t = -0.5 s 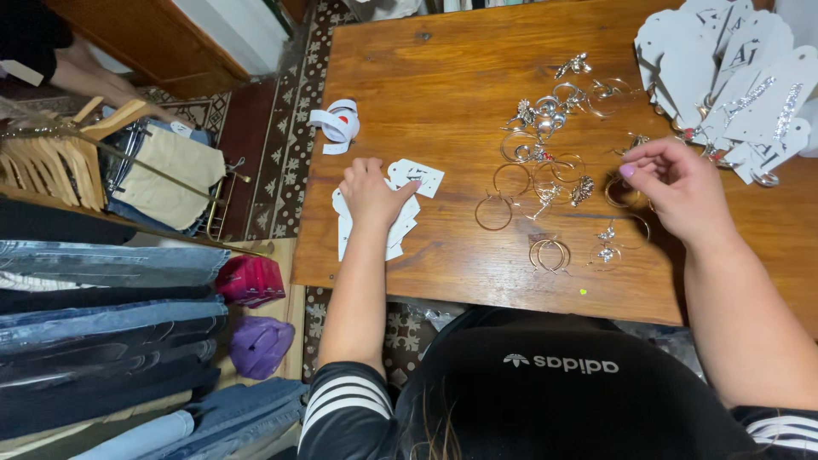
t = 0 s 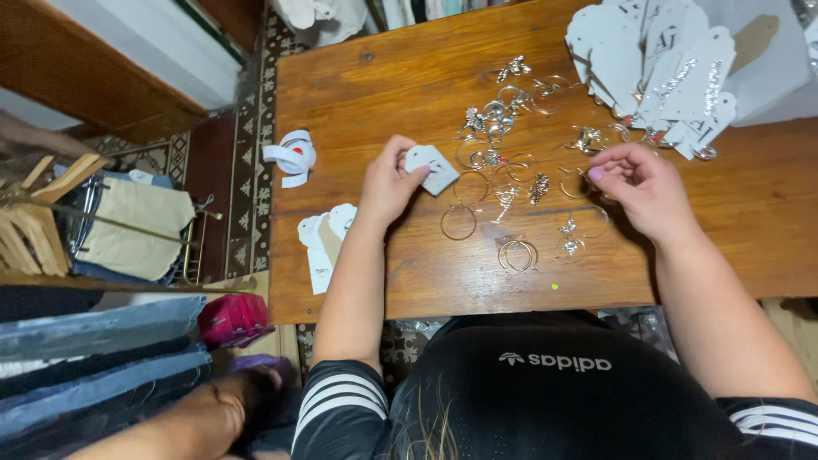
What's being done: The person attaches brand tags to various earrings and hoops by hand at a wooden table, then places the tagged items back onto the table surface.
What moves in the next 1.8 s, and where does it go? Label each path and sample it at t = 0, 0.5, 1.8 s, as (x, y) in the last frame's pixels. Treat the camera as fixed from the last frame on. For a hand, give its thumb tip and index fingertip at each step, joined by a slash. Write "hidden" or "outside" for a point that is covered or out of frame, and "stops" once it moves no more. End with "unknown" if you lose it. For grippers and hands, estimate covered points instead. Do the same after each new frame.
white brand tag card: (432, 169) (592, 97) (586, 77)
thin metal hoop earring: (576, 181) (613, 151) (631, 122)
left hand: (426, 173)/(417, 157) (588, 121)/(584, 120) (575, 110)/(595, 93)
right hand: (590, 175)/(592, 163) (626, 150)/(632, 140) (623, 148)/(630, 141)

